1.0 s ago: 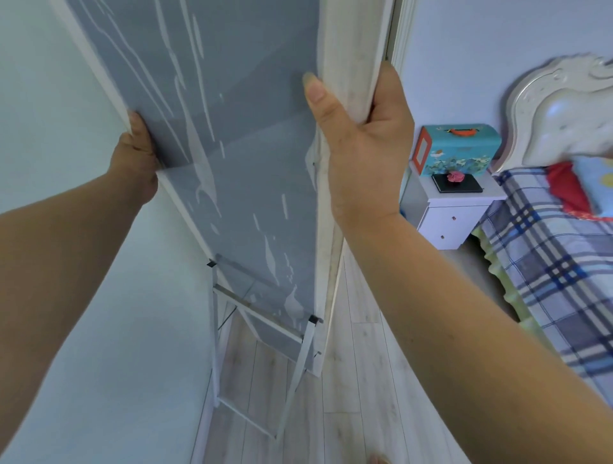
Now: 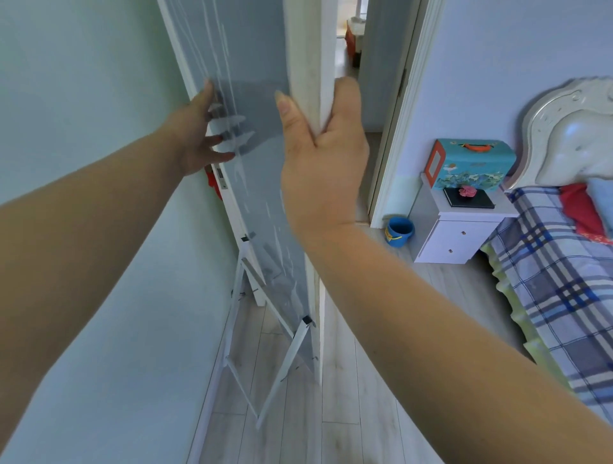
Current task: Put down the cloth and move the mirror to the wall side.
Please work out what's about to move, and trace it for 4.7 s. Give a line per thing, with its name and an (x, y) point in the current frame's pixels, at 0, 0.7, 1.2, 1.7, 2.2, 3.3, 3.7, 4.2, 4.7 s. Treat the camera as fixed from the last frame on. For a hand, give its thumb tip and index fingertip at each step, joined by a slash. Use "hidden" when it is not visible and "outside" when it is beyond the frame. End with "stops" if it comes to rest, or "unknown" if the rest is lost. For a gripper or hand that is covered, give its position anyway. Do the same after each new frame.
white-framed standing mirror: (263, 182) (195, 213) (174, 228) (168, 231) (123, 213) (7, 247) (4, 248) (4, 252) outside
left hand: (215, 82)/(234, 102) (121, 93)/(144, 98) (8, 15)/(73, 36) (129, 113)/outside (65, 96)/outside outside outside outside unknown
right hand: (287, 96)/(308, 100) (129, 153)/(132, 99) (123, 176)/(137, 125) (203, 248)/(194, 211) (154, 226)/(149, 203) outside (11, 276)/(7, 271) outside/(23, 260) outside/(43, 217)

